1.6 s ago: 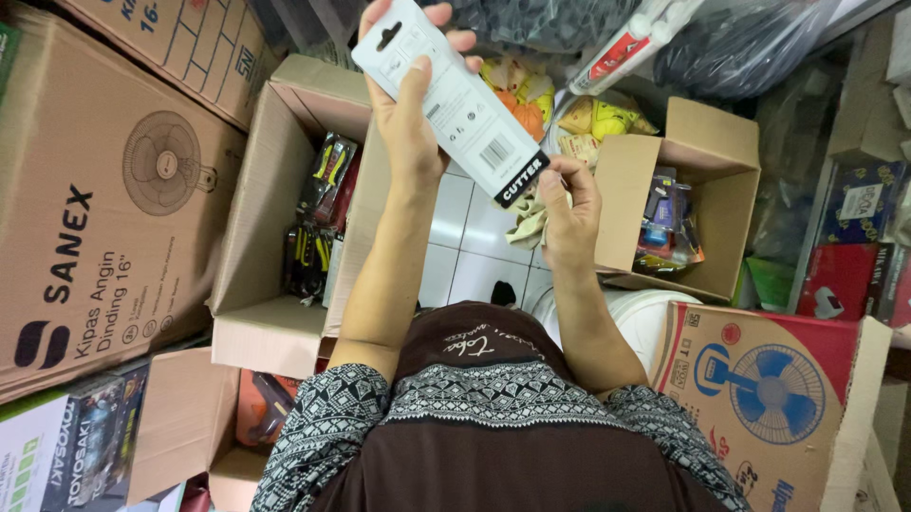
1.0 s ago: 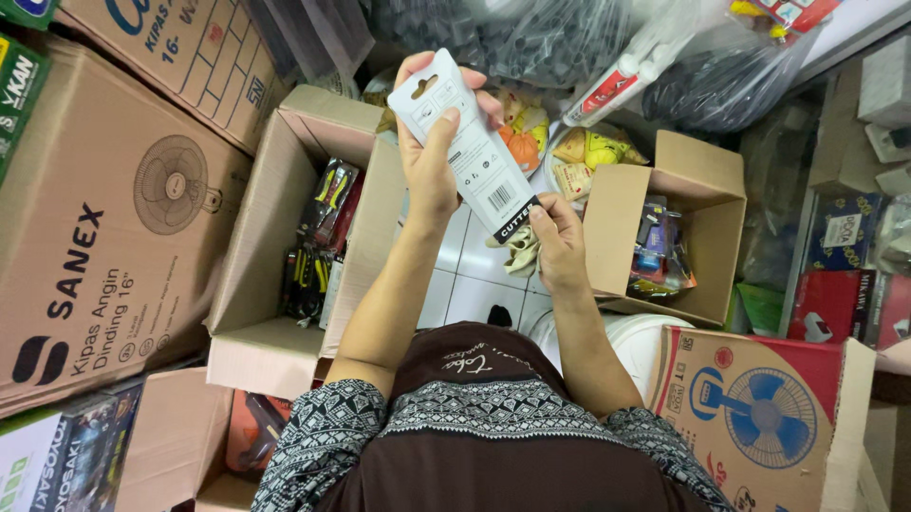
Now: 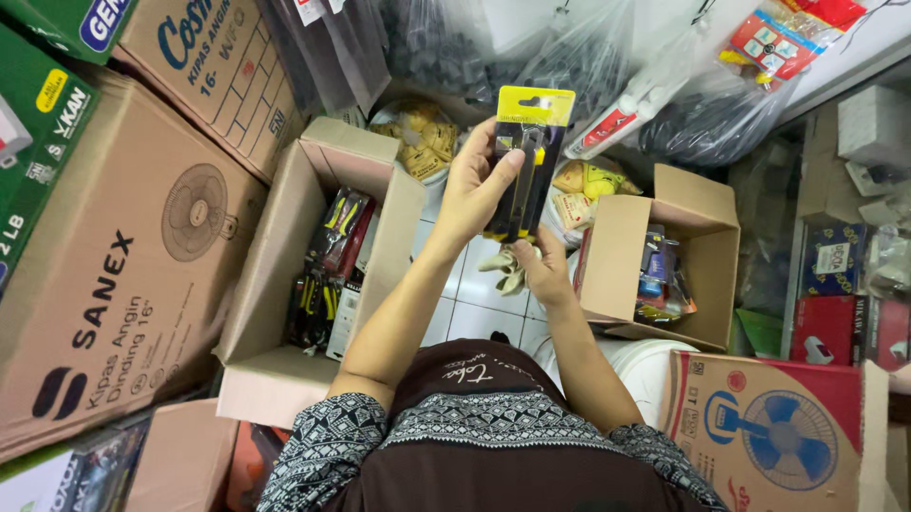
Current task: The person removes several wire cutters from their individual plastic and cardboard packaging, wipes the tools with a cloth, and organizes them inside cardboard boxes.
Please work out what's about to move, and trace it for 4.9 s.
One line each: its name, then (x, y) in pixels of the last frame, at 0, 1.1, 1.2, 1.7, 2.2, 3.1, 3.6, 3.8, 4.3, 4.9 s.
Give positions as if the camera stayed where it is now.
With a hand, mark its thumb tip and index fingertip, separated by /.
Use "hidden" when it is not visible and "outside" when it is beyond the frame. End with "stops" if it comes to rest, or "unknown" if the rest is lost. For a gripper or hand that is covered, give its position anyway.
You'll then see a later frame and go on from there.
yellow and black carded cutter knife: (524, 164) (522, 11) outside outside outside outside outside hidden hidden hidden
pale yellow cloth: (505, 269) (548, 92) (559, 70) outside outside (518, 39) (415, 202) (405, 246) (428, 302) (388, 249)
left hand: (520, 154)/(518, 114) outside outside outside outside (500, 54)/(492, 36) (403, 190)/(416, 189) (394, 242)/(388, 221) (403, 316)/(395, 298) (363, 288)/(358, 280)
right hand: (518, 242)/(511, 230) (527, 81)/(526, 63) (543, 50)/(546, 23) outside outside (540, 7)/(529, 0) (404, 207)/(406, 156) (385, 248)/(380, 225) (412, 301)/(415, 302) (372, 243)/(370, 235)

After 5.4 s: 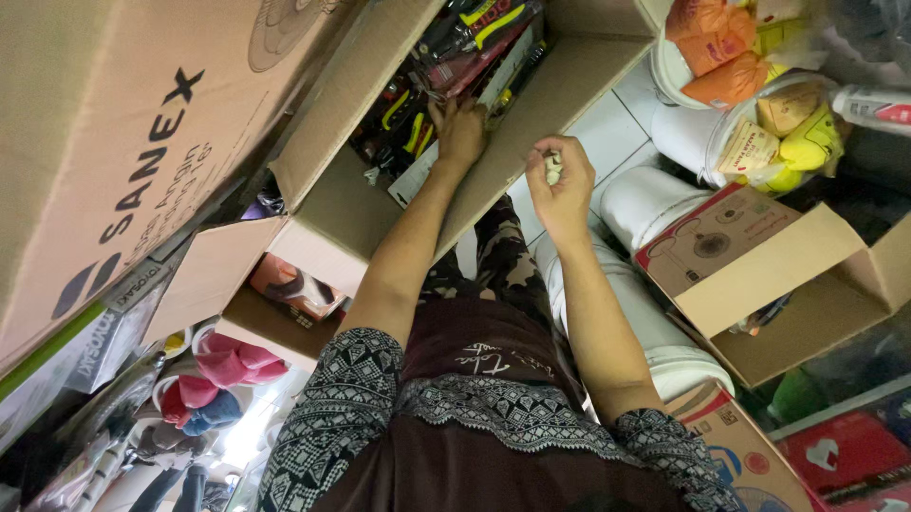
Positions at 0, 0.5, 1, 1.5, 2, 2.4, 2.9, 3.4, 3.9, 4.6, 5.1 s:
pale yellow cloth: (552, 168) (548, 169) (554, 204) (615, 318) (574, 202) (570, 204) (548, 204) (541, 200) (538, 200) (581, 211) (592, 246)
packaged yellow-handled pliers: (505, 74) (495, 80) (535, 134) (606, 215) (506, 117) (462, 94) (441, 78) (416, 93) stops
yellow and black carded cutter knife: hidden hidden hidden hidden hidden hidden hidden (503, 92) (510, 82) (496, 95) (576, 194)
left hand: (479, 124)/(484, 112) (473, 114)/(483, 94) (483, 257)/(489, 250) (497, 299)/(476, 292) (455, 210)/(460, 178) (432, 130)/(434, 113) (405, 108)/(395, 98) (500, 117)/(495, 108) (517, 110)/(509, 100) (460, 112)/(462, 102) (468, 196)/(483, 190)
right hand: (534, 153)/(540, 147) (531, 156)/(537, 152) (601, 175)/(543, 141) (653, 317)/(646, 207) (587, 176)/(587, 138) (557, 187)/(574, 145) (536, 196)/(546, 157) (529, 193)/(538, 154) (524, 192)/(534, 155) (579, 192)/(584, 157) (628, 215)/(611, 161)

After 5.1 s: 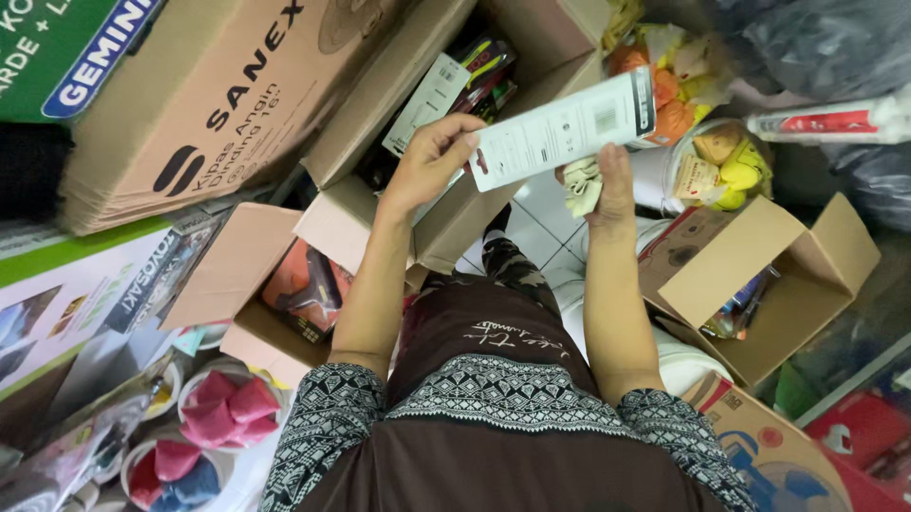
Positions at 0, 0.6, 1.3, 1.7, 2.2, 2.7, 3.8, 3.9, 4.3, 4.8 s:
pale yellow cloth: (582, 186) (608, 242) (852, 252) (845, 225) (845, 285) (791, 308) (770, 248) (724, 268) (765, 232) (731, 231)
yellow and black carded cutter knife: (561, 129) (574, 186) (734, 286) (741, 259) (850, 133) (873, 169) (789, 168) (769, 167) (748, 199) (737, 182)
left hand: (475, 136)/(486, 134) (571, 150)/(622, 165) (735, 247)/(759, 279) (737, 225)/(772, 263) (873, 99)/(900, 100) outside (808, 124)/(843, 141) (793, 113)/(837, 109) (785, 133)/(820, 129) (773, 110)/(822, 70)
right hand: (605, 145)/(586, 116) (573, 249)/(587, 229) (847, 260)/(875, 227) (841, 213)/(845, 198) (800, 289)/(879, 260) (893, 299)/(864, 243) (760, 257)/(797, 228) (730, 281)/(752, 252) (752, 255)/(793, 217) (707, 271)/(733, 238)

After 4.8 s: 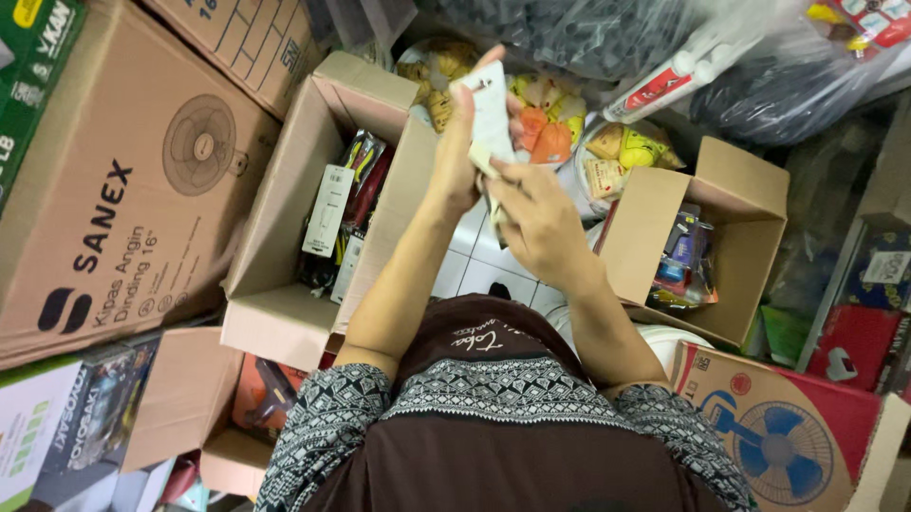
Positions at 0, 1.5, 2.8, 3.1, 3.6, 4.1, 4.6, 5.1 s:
pale yellow cloth: (491, 178) (555, 120) (515, 174) (573, 152) (531, 174) (573, 173) (555, 161) (521, 222)
yellow and black carded cutter knife: (490, 142) (530, 160) (495, 135) (528, 143) (504, 126) (522, 122) (474, 98) (451, 104)
left hand: (452, 82)/(493, 45) (519, 142)/(547, 148) (482, 115)/(507, 113) (521, 125)/(537, 115) (489, 108)/(514, 108) (482, 73)/(556, 94) (422, 65)/(490, 59) (402, 82)/(451, 67)
right hand: (502, 218)/(487, 181) (569, 126)/(568, 102) (520, 204)/(506, 169) (583, 168)/(592, 125) (531, 218)/(533, 167) (583, 182)/(583, 145) (556, 192)/(556, 151) (545, 247)/(533, 223)

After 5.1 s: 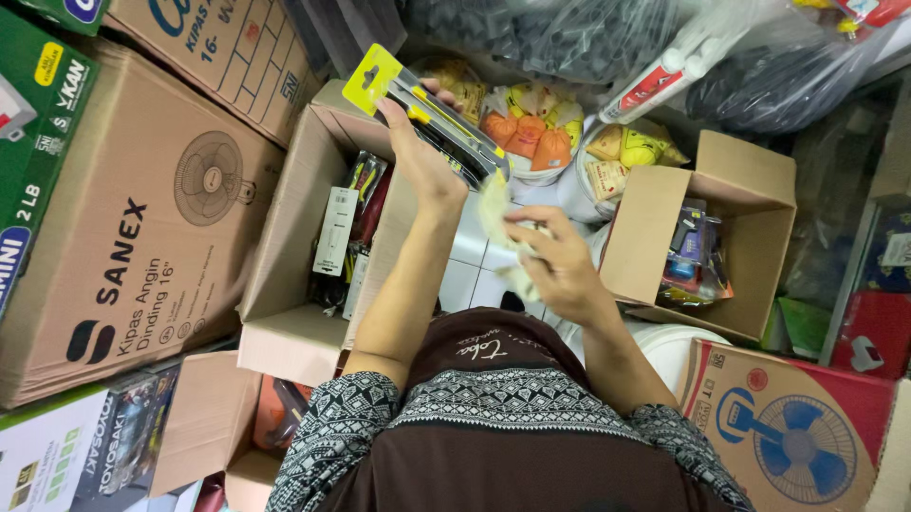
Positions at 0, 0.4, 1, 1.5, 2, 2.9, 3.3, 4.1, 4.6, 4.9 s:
pale yellow cloth: (505, 230) (511, 220) (520, 261) (517, 251) (488, 212) outside outside outside (590, 62) (546, 105)
yellow and black carded cutter knife: (427, 121) (475, 143) (493, 133) (476, 131) (500, 100) outside outside outside outside outside
left hand: (377, 104)/(425, 85) (430, 101)/(449, 91) (486, 100)/(485, 51) (480, 107)/(483, 84) (517, 123)/(487, 59) outside outside outside (553, 60)/(554, 32) (549, 119)/(544, 85)
right hand: (531, 253)/(517, 230) (531, 213)/(541, 203) (550, 217)/(541, 218) (528, 210)/(534, 200) (497, 193)/(501, 171) outside outside outside (607, 22)/(604, 11) (561, 86)/(553, 68)

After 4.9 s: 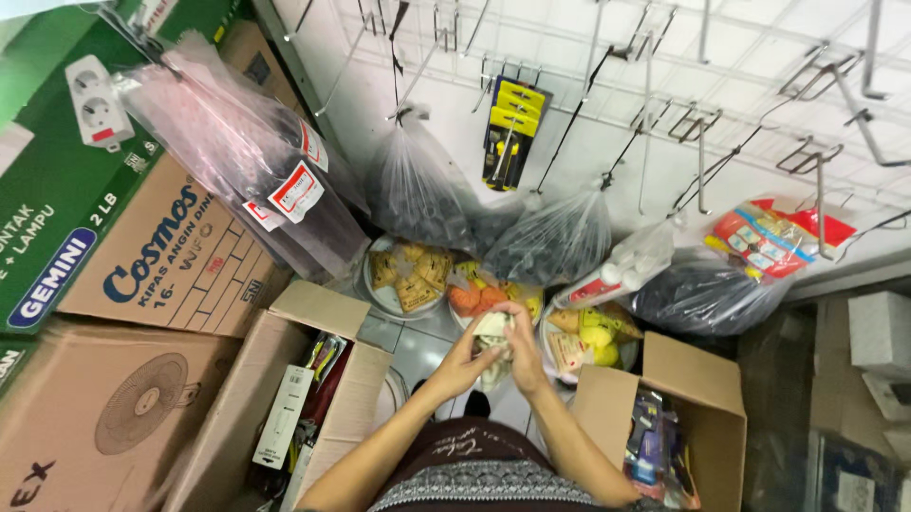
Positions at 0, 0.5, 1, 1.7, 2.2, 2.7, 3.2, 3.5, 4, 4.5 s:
pale yellow cloth: (492, 341) (436, 388) outside outside outside outside outside outside outside outside
left hand: (496, 352)/(492, 315) (435, 375)/(437, 351) outside/(354, 486) outside outside outside outside outside outside outside
right hand: (504, 332)/(497, 312) (433, 434)/(433, 359) outside outside outside outside outside/(288, 503) outside/(292, 502) outside/(290, 497) outside

